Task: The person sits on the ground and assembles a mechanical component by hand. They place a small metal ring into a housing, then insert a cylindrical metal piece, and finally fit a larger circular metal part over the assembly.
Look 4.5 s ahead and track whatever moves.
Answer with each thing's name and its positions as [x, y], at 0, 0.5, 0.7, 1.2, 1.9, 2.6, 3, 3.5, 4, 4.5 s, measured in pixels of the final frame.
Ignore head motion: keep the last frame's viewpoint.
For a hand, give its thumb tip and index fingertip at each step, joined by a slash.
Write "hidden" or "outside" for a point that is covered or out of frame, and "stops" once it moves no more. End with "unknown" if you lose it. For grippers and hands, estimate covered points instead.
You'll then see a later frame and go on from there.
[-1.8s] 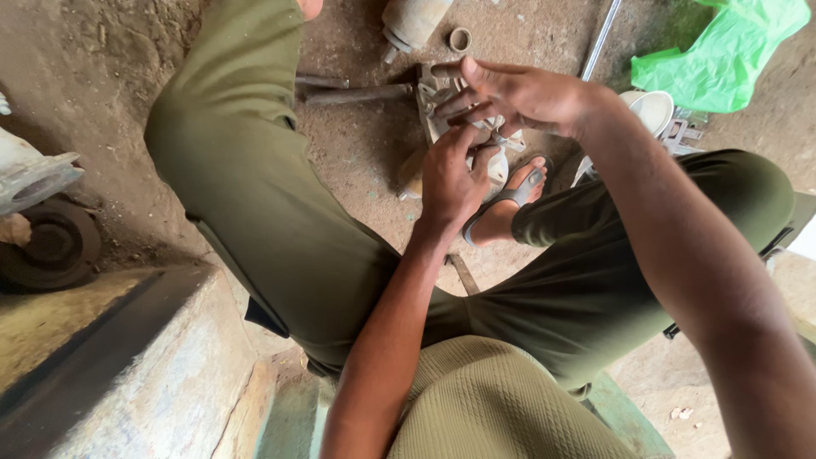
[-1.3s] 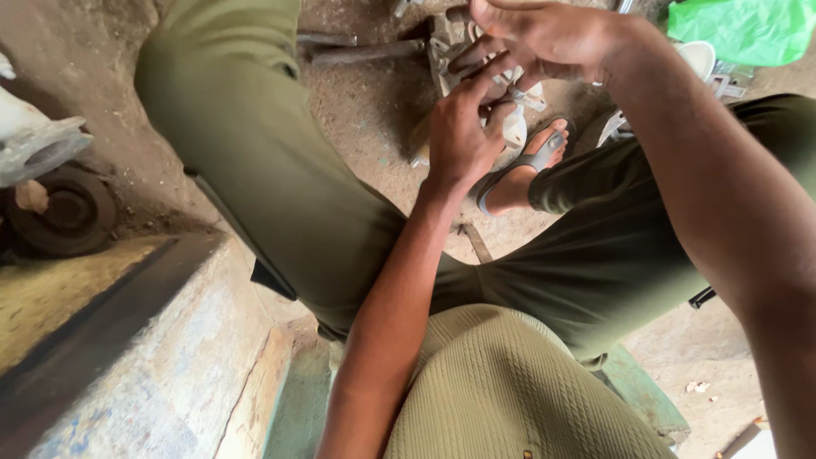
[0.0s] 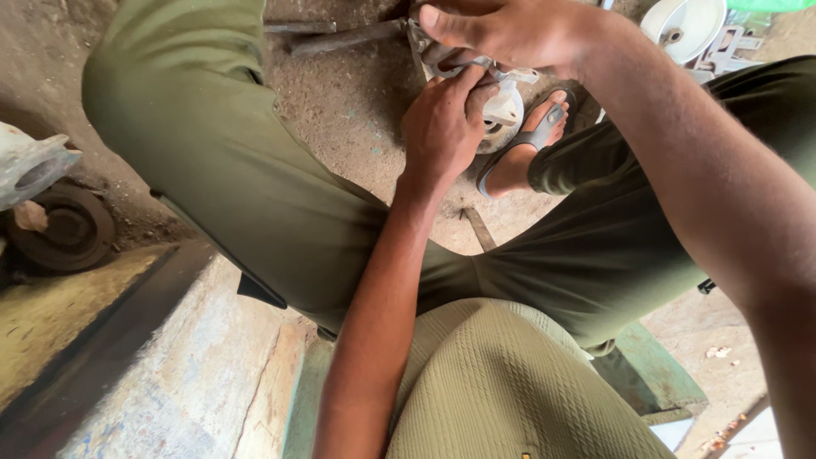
offset ring spanner: [487, 69] [486, 53] [488, 62] [488, 65] [420, 88] hidden hidden hidden hidden [467, 78]
left hand: [493, 86]/[487, 78] [489, 74]/[479, 69] [492, 77]/[482, 71] [481, 96]/[472, 81] [426, 92]/[417, 87] [488, 92]/[470, 72] [469, 73]/[463, 50] [437, 76]/[429, 72] [460, 85]/[446, 66] [466, 91]/[449, 70]

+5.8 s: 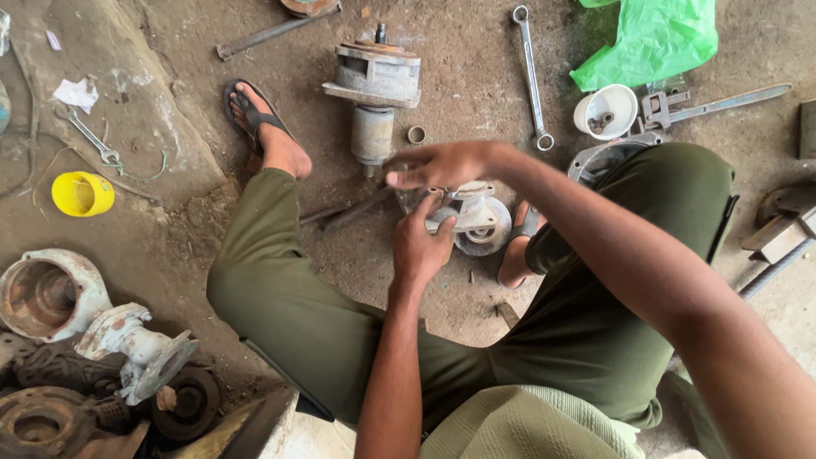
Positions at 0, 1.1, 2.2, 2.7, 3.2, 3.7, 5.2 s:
offset ring spanner: [435, 194] [444, 182] [472, 197] [473, 194] [481, 192] stops
grey pump housing with rusty rotor: [451, 207] [451, 205] [428, 190] stops
left hand: [455, 221]/[442, 194] [432, 214]/[424, 191] [469, 204]/[474, 189] [467, 204]/[476, 179] [474, 203]/[481, 186] [472, 204]/[479, 196] [484, 204]/[483, 193]
right hand: [392, 180]/[387, 162] [460, 128]/[463, 150] [537, 193]/[521, 191] [542, 189]/[502, 184] [545, 181]/[503, 172] [525, 176]/[501, 178] [540, 160]/[524, 166]

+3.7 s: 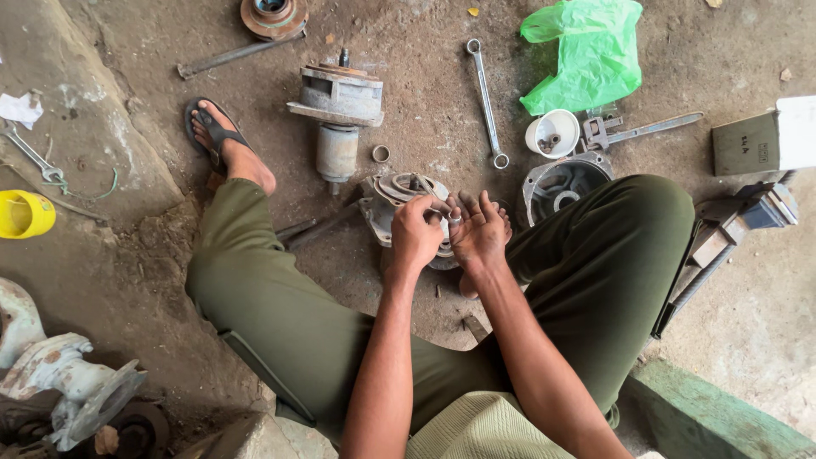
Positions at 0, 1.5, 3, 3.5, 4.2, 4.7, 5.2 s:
offset ring spanner: [449, 210] [448, 206] [442, 187] [444, 185] [441, 186] [443, 189] [453, 193]
grey pump housing with rusty rotor: [393, 204] [393, 204] [427, 211] [422, 208] stops
left hand: [437, 217]/[444, 209] [448, 216]/[447, 206] [403, 193]/[401, 184] [402, 198]/[400, 191] [411, 186]/[409, 179] [403, 188]/[402, 184] [385, 191]/[384, 192]
right hand: [486, 190]/[463, 192] [498, 173]/[484, 179] [460, 205]/[472, 197] [451, 213]/[470, 197] [425, 207]/[447, 216] [441, 213]/[458, 199] [444, 230]/[483, 214]

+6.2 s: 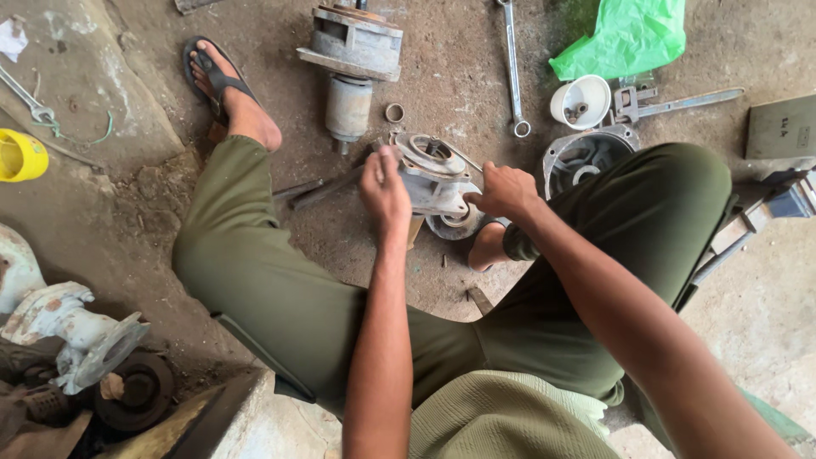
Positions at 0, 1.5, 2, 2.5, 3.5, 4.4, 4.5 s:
offset ring spanner: [467, 158] [432, 150] [448, 131] [467, 144] stops
left hand: [383, 150]/[390, 151] [441, 166]/[428, 147] [472, 142]/[462, 127] [494, 157]/[475, 128] [480, 159]/[478, 153] [490, 162]/[471, 147] [481, 156]/[472, 154]
right hand: [462, 200]/[493, 180] [490, 83]/[446, 83] [413, 77]/[405, 84] [428, 79]/[415, 98] [419, 101]/[409, 111] [424, 80]/[413, 97] [425, 79]/[414, 95]

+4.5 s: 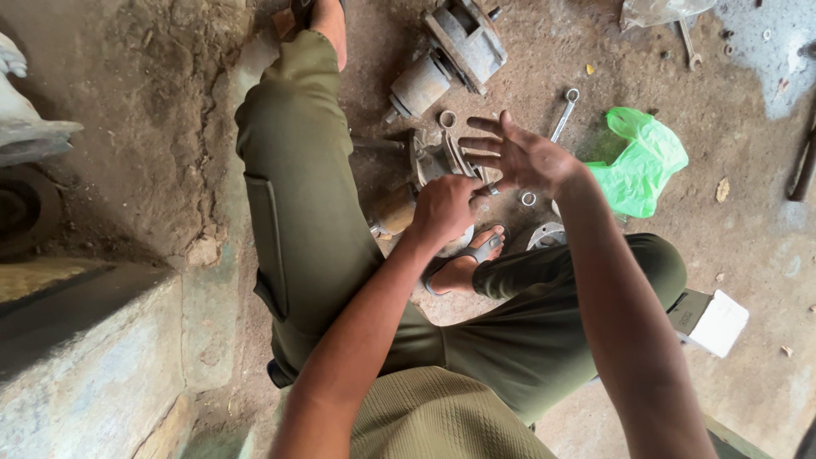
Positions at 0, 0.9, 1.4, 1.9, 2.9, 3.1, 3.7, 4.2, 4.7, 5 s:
left hand: [484, 201]/[475, 196] [471, 197]/[468, 200] [473, 204]/[470, 199] [480, 206]/[472, 205] [475, 204]/[474, 198] [467, 206]/[466, 197] [472, 212]/[464, 186] [470, 214]/[463, 193] [483, 214]/[476, 190] [478, 216]/[478, 201]
right hand: [505, 116]/[469, 120] [480, 124]/[453, 128] [477, 133]/[456, 134] [484, 128]/[456, 135] [486, 127]/[461, 136] [482, 132]/[459, 137] [473, 150]/[462, 138] [475, 157]/[466, 140] [519, 125]/[508, 117] [496, 166]/[499, 159]

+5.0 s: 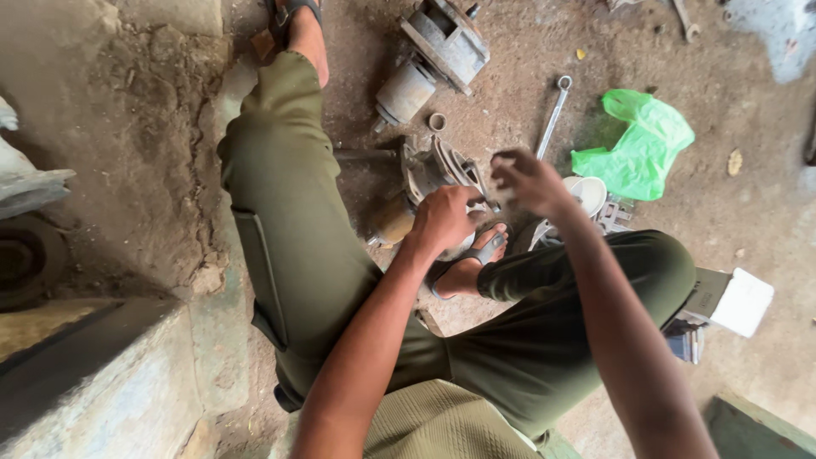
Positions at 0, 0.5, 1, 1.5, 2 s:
offset ring spanner: [485, 194] [485, 189] [488, 184] [475, 179] [488, 165]
left hand: [480, 216]/[479, 200] [472, 267]/[482, 260] [471, 265]/[477, 247] [454, 245]/[451, 237] [477, 179]/[482, 160]
right hand: [493, 164]/[496, 156] [486, 206]/[495, 202] [498, 203]/[498, 189] [482, 207]/[483, 193] [478, 204]/[479, 208]

